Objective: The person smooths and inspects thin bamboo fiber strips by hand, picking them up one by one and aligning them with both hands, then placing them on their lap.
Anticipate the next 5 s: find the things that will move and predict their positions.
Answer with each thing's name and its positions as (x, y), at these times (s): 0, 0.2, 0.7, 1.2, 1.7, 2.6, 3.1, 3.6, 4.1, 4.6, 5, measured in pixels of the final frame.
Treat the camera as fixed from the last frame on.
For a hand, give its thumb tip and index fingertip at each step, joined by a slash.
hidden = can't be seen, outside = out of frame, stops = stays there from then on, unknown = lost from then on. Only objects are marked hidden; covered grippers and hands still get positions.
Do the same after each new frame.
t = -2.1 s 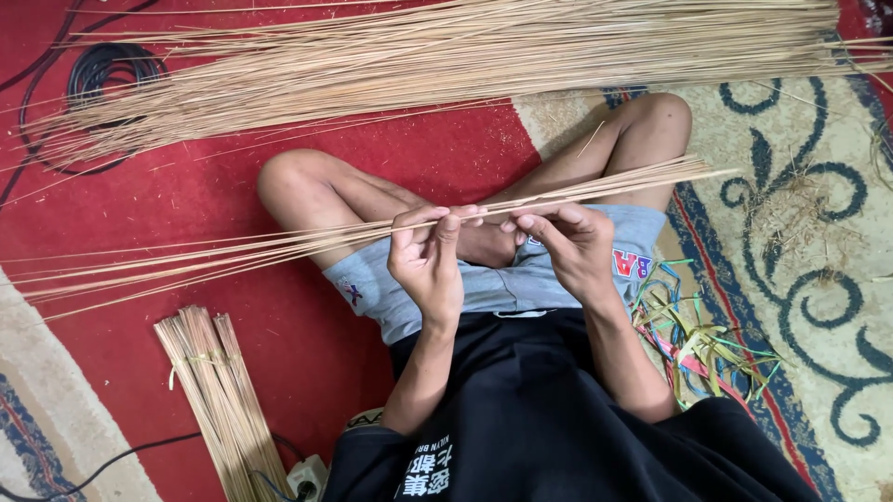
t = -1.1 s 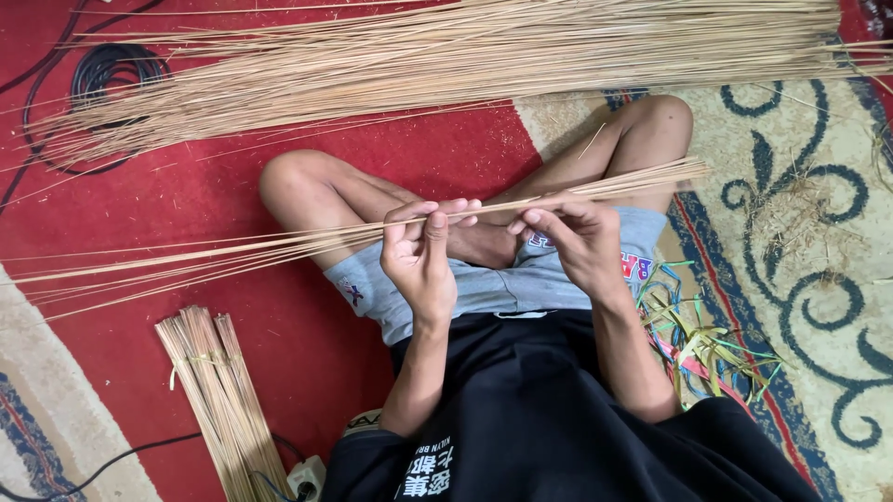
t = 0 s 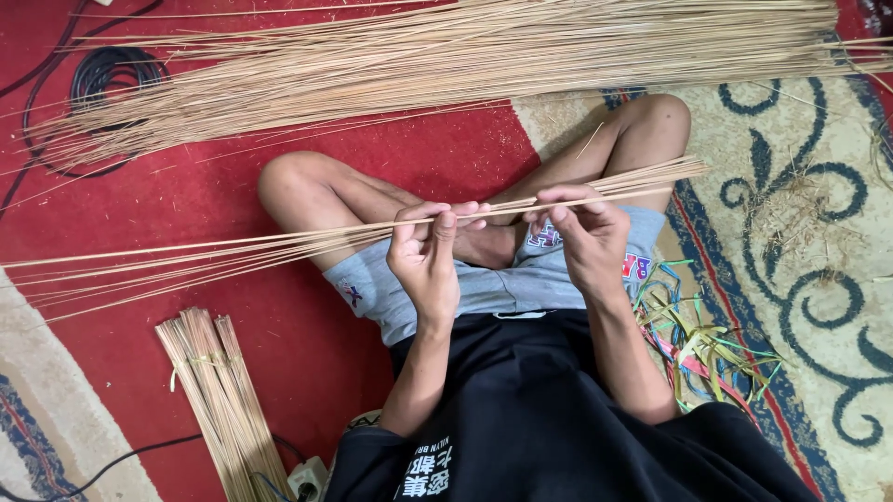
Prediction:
thin bamboo strip: (307, 234) (295, 234) (307, 241) (314, 246) (321, 266) (337, 255) (332, 242) (332, 234) (331, 234) (334, 232) (344, 211)
left hand: (444, 209)/(445, 207) (440, 209)/(443, 205) (439, 214)/(464, 214) (446, 214)/(469, 212) (465, 213)/(482, 211) (458, 210)/(478, 210) (470, 208)/(482, 202) (482, 218)/(476, 202) (481, 218)/(482, 203) (474, 219)/(478, 219) (417, 214)/(439, 229)
right hand: (551, 206)/(539, 195) (537, 214)/(529, 207) (571, 193)/(547, 207) (524, 208)/(513, 224) (528, 201)/(518, 211) (498, 236)/(500, 248) (562, 192)/(550, 193) (560, 200)/(551, 201) (564, 199)/(555, 199) (567, 198)/(559, 198) (589, 187)/(578, 190)

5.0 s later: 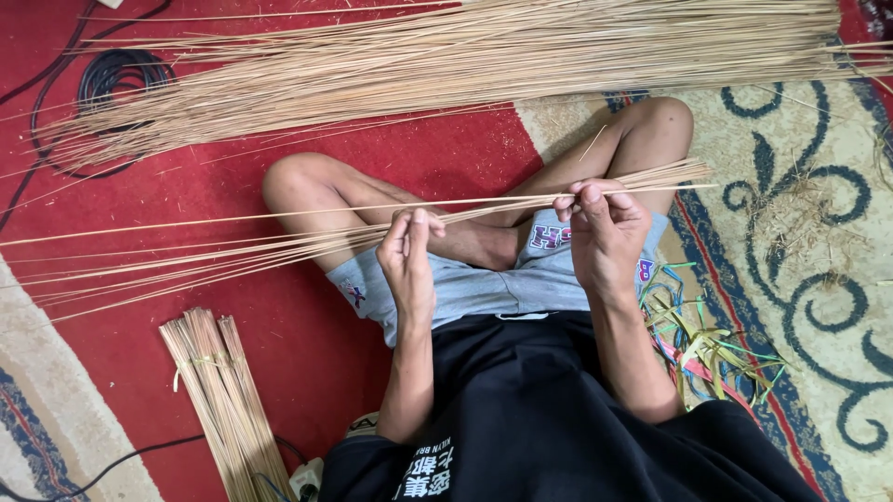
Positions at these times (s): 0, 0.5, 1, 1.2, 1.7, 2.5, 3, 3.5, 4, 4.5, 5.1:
thin bamboo strip: (349, 208) (309, 221) (257, 222) (283, 250) (271, 238) (256, 236) (249, 243) (242, 237) (243, 239) (248, 251) (337, 233)
left hand: (422, 212)/(444, 227) (449, 202)/(477, 203) (462, 209)/(481, 206) (453, 209)/(472, 203) (446, 212)/(466, 204) (450, 211)/(461, 199) (461, 216)/(478, 212) (439, 217)/(453, 211) (441, 215)/(456, 209) (447, 217)/(461, 211) (393, 208)/(427, 196)
right hand: (593, 187)/(582, 189) (557, 196)/(546, 194) (547, 202)/(539, 203) (584, 193)/(566, 190) (581, 201)/(563, 194) (589, 195)/(571, 188) (588, 199)/(553, 212) (581, 215)/(551, 205) (559, 216)/(566, 188) (573, 200)/(565, 215) (665, 156)/(660, 162)

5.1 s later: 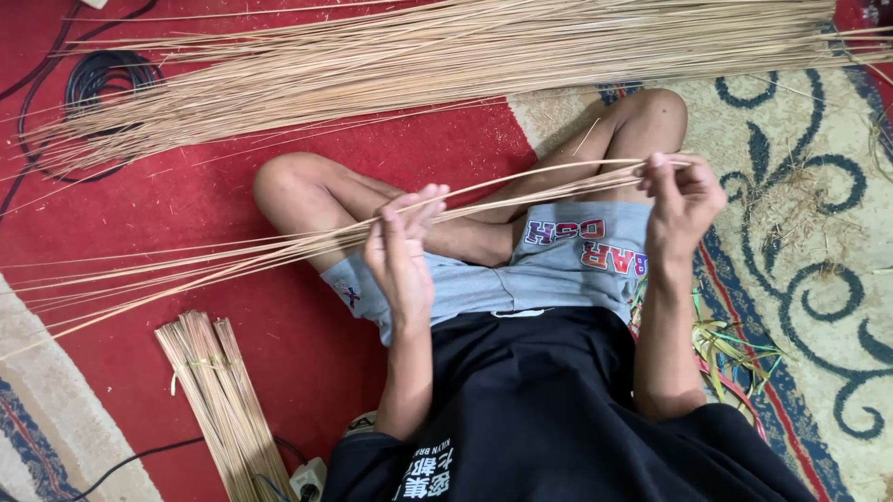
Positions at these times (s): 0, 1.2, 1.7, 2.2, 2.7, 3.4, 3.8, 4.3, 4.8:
small loose bundle of bamboo strips: (384, 230) (384, 230) (392, 218) (399, 222) (393, 226) (392, 267) (388, 270) (376, 285) (376, 285)
left hand: (383, 210)/(417, 196) (456, 219)/(436, 179) (502, 203)/(489, 197) (501, 210)/(479, 206) (504, 212)/(488, 211) (498, 262)/(487, 258) (494, 242)/(479, 242) (465, 210)/(465, 216) (409, 119)/(415, 122)
right hand: (657, 151)/(652, 157) (542, 214)/(552, 167) (548, 199)/(550, 189) (770, 114)/(660, 113) (563, 206)/(567, 176) (541, 254)/(545, 253) (583, 163)/(573, 153) (524, 188)/(520, 181) (541, 102)/(537, 82)

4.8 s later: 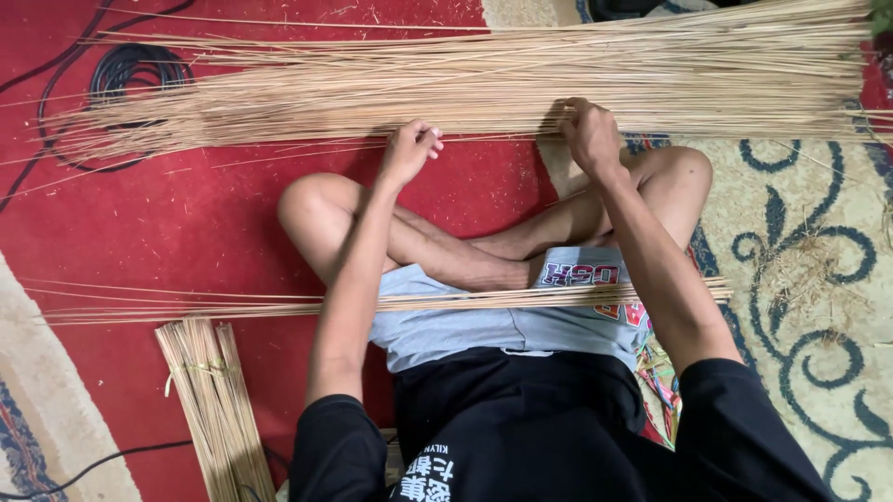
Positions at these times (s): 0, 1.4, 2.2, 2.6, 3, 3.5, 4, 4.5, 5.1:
thin bamboo strip: hidden (597, 168) (733, 287) (784, 303) (808, 225) (808, 237) (800, 248) (804, 259) (813, 251)
left hand: (435, 130)/(440, 134) (385, 170)/(404, 157) (477, 222)/(492, 215) (489, 231)/(509, 225) (472, 241)/(485, 235) (472, 250)/(478, 254) (473, 264)/(476, 264) (476, 268)/(487, 266) (471, 268)/(488, 261)
right hand: (566, 128)/(565, 108) (663, 155)/(669, 147) (567, 231)/(564, 215) (548, 228)/(541, 224) (550, 226)/(539, 226) (525, 247)/(526, 241) (525, 246)/(518, 251) (524, 243)/(517, 254) (517, 254)/(512, 255)

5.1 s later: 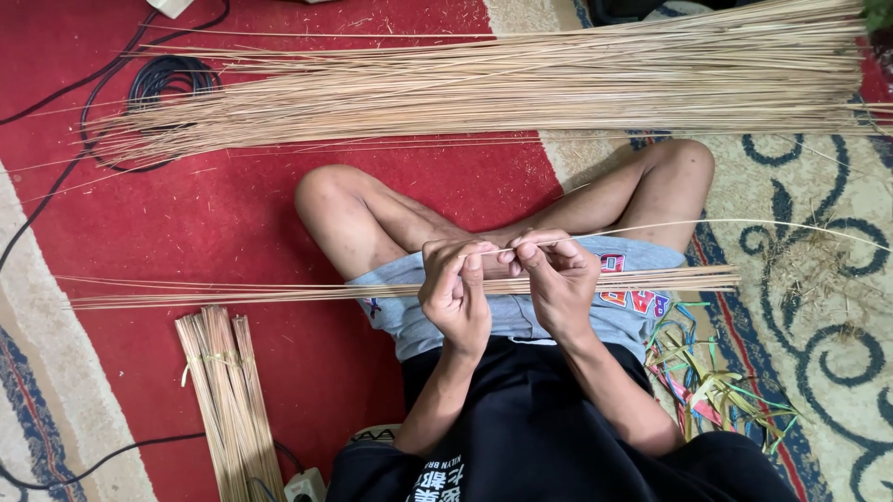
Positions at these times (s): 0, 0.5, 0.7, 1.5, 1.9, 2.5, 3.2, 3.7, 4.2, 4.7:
thin bamboo strip: (798, 224) (801, 221) (800, 227) (793, 304) (779, 348) (792, 257) (774, 284) (760, 273) (753, 266) (759, 238)
left hand: (476, 250)/(492, 245) (478, 250)/(499, 243) (478, 252)/(502, 242) (466, 243)/(475, 244) (477, 240)/(484, 245) (480, 246)/(501, 238) (479, 237)/(496, 222) (491, 239)/(510, 227) (484, 238)/(502, 257) (484, 240)/(502, 252)
right hand: (522, 244)/(517, 245) (527, 241)/(521, 243) (526, 241)/(523, 243) (518, 254)/(515, 255) (510, 253)/(508, 256) (513, 246)/(510, 249) (537, 228)/(518, 225) (533, 230)/(522, 220) (534, 235)/(520, 236) (509, 248)/(507, 242)

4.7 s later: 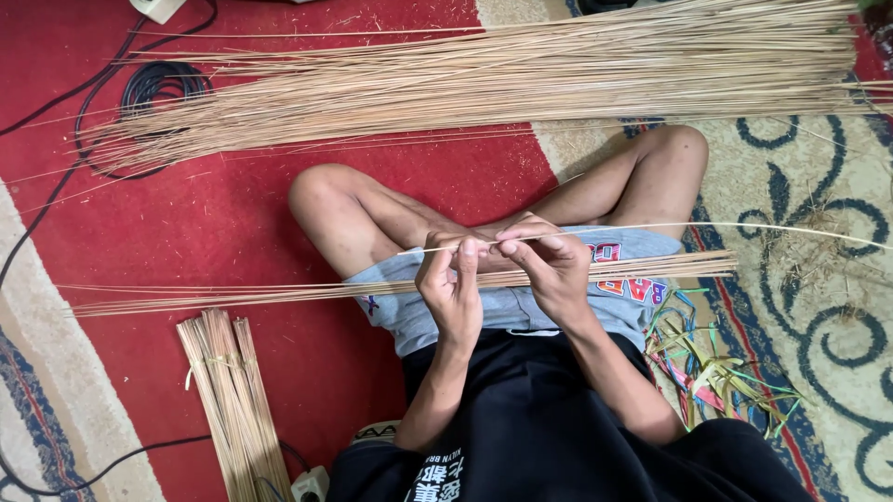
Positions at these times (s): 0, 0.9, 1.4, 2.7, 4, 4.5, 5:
thin bamboo strip: (746, 224) (740, 244) (724, 240) (695, 238) (622, 238) (604, 228) (560, 232)
left hand: (471, 237)/(491, 248) (468, 236)/(477, 232) (434, 233)/(458, 238) (474, 230)/(488, 255) (472, 227)/(492, 226) (477, 229)/(496, 228) (480, 229)/(498, 230)
right hand: (498, 244)/(496, 238) (510, 239)/(500, 241) (498, 253)/(492, 255) (514, 233)/(508, 233) (520, 227)/(513, 215) (532, 225)/(523, 209) (528, 229)/(523, 213)

